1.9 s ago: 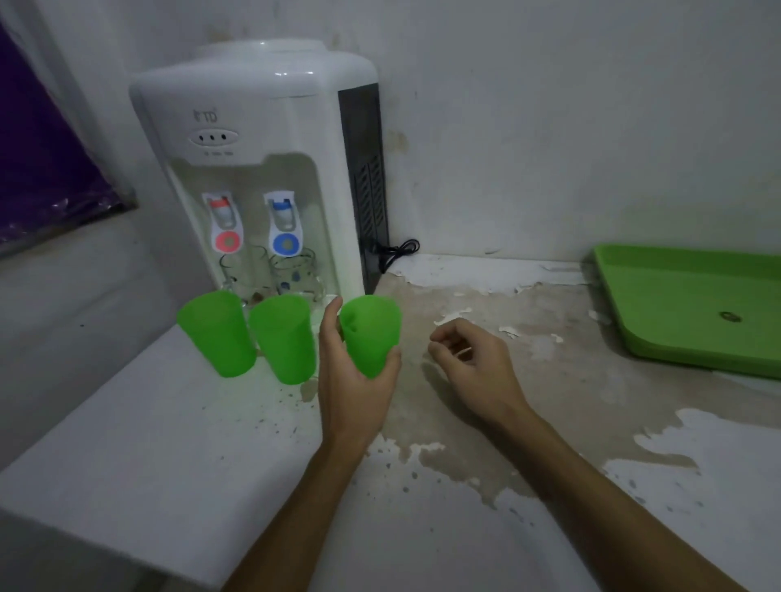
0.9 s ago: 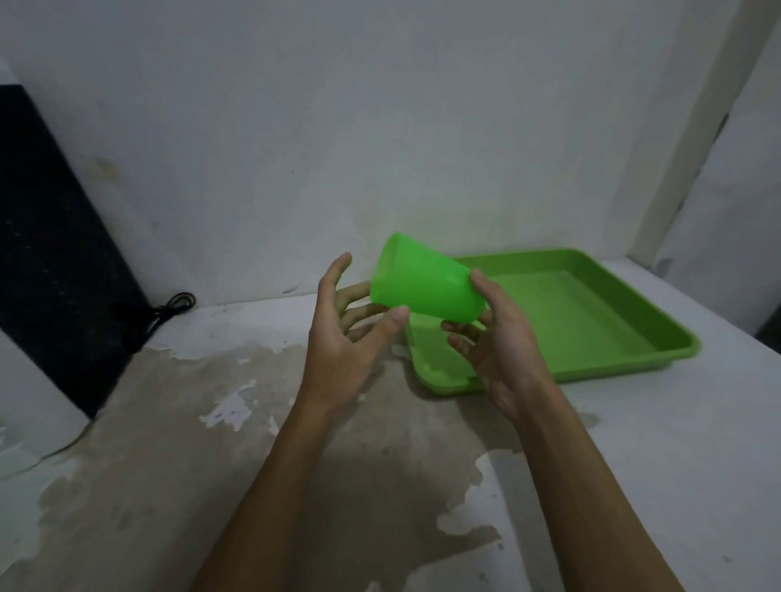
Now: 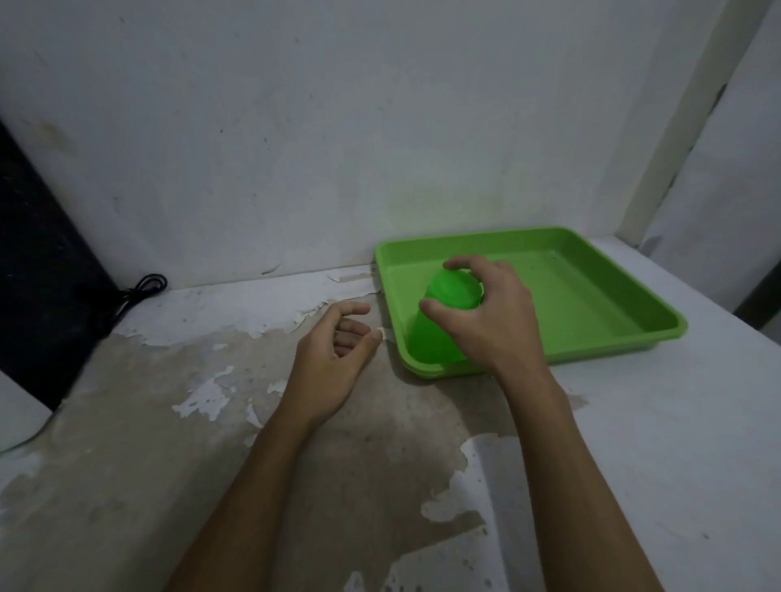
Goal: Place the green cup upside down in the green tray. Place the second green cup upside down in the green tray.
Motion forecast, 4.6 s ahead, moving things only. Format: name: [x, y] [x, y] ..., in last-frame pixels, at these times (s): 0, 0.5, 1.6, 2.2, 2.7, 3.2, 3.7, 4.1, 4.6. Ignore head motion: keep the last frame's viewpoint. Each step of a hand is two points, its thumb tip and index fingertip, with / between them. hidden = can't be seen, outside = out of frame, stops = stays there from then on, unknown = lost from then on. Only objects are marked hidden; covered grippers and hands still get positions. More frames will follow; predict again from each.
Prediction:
green plastic cup: hidden hidden outside outside [295, 246] [514, 215] [529, 286] [529, 302] [527, 308]
left hand: [377, 332]/[371, 311] [364, 348]/[369, 335] outside outside [272, 209]/[241, 143] [496, 230]/[464, 159] [486, 327]/[443, 256] [484, 332]/[442, 262] [488, 333]/[433, 254]
right hand: [423, 298]/[445, 261] [425, 266]/[448, 238] outside [1, 448]/outside [341, 240]/[319, 245] [560, 200]/[554, 206] [531, 252]/[566, 243] [516, 288]/[545, 263] [511, 277]/[537, 265]

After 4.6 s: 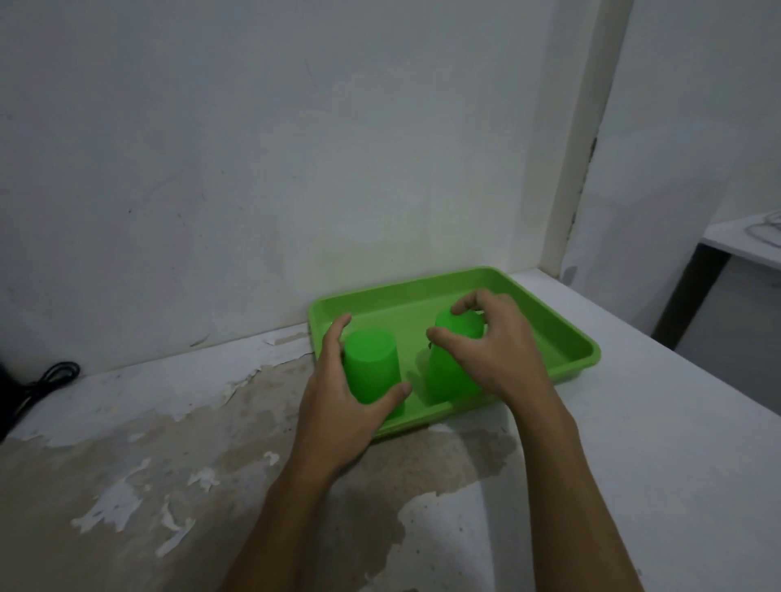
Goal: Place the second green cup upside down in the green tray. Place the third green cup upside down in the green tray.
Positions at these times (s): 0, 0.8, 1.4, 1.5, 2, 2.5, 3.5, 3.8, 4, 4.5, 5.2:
green plastic cup: outside outside outside outside outside outside [576, 321] [547, 306] [533, 320] [530, 331] [529, 330]
left hand: [413, 387]/[353, 314] [33, 542]/[31, 531] unknown
right hand: [429, 329]/[454, 314] [42, 507]/[48, 514] outside outside outside outside [573, 293]/[622, 284] [529, 295]/[574, 265] [513, 311]/[553, 276] [513, 330]/[557, 286] [326, 402]/[324, 395]

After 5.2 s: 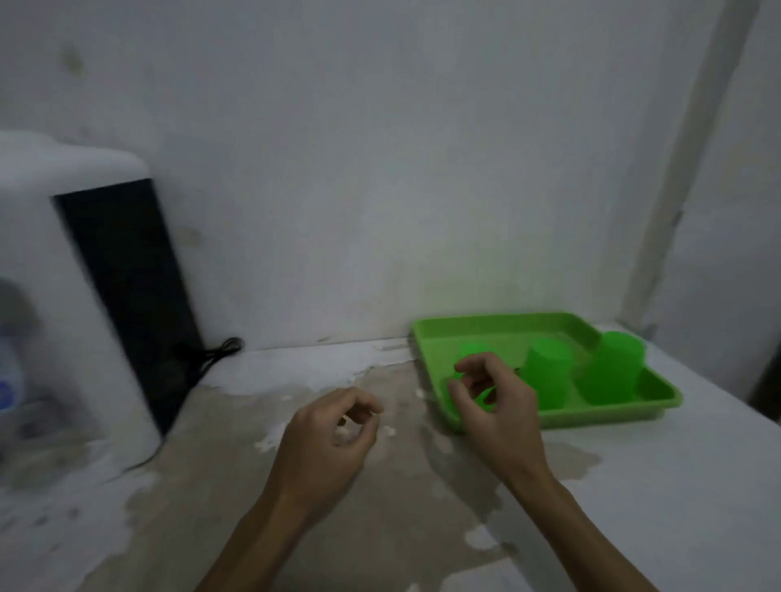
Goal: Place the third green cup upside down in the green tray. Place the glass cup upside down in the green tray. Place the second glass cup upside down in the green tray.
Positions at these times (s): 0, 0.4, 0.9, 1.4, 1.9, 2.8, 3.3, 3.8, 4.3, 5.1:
glass mug with blue pattern: [26, 440] [26, 440] [26, 440] [36, 445] [140, 451] [444, 295] [464, 322] [457, 334] [452, 342] [452, 342]
left hand: [372, 423]/[376, 418] [132, 464]/[136, 453] [51, 458]/outside [68, 450]/outside [154, 469]/[105, 419] [384, 361]/[386, 351] [407, 358]/[411, 350] [402, 355]/[407, 348] [370, 353]/[377, 349] [11, 455]/outside
right hand: [454, 383]/[457, 375] [241, 440]/[235, 444] [157, 475]/[145, 483] [154, 481]/[143, 489] [175, 426]/[143, 461] [419, 287]/[447, 265] [454, 319]/[455, 295] [442, 331]/[450, 303] [403, 300]/[410, 292] [150, 451]/[151, 459]

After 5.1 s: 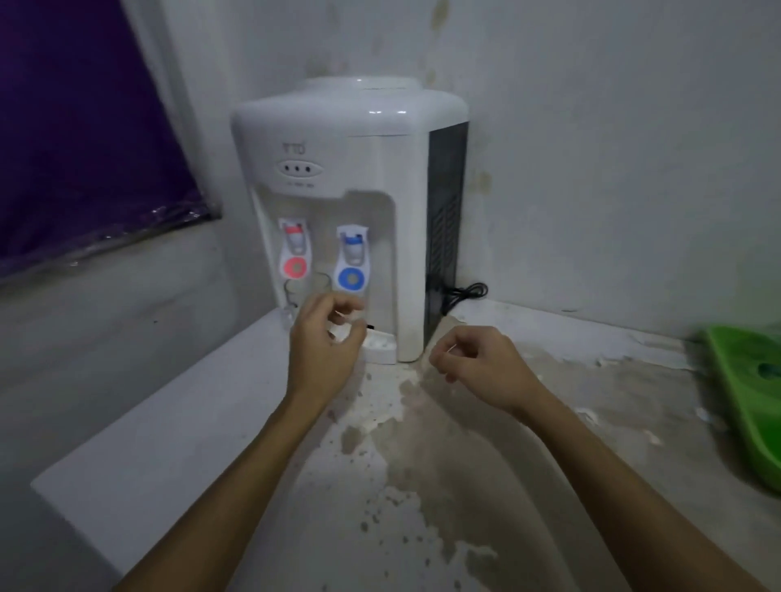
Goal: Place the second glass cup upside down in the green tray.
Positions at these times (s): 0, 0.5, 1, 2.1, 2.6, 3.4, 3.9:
glass mug with blue pattern: [761, 368] [761, 368] [761, 368] [761, 368] [761, 368] outside outside
glass mug with brown pattern: [307, 295] [308, 304] [340, 335] outside outside outside outside
left hand: [359, 323]/[360, 308] [330, 304]/[295, 279] [360, 330]/[334, 299] outside outside outside outside
right hand: [438, 357]/[437, 363] [417, 355]/[413, 362] [438, 363]/[432, 370] outside outside outside outside

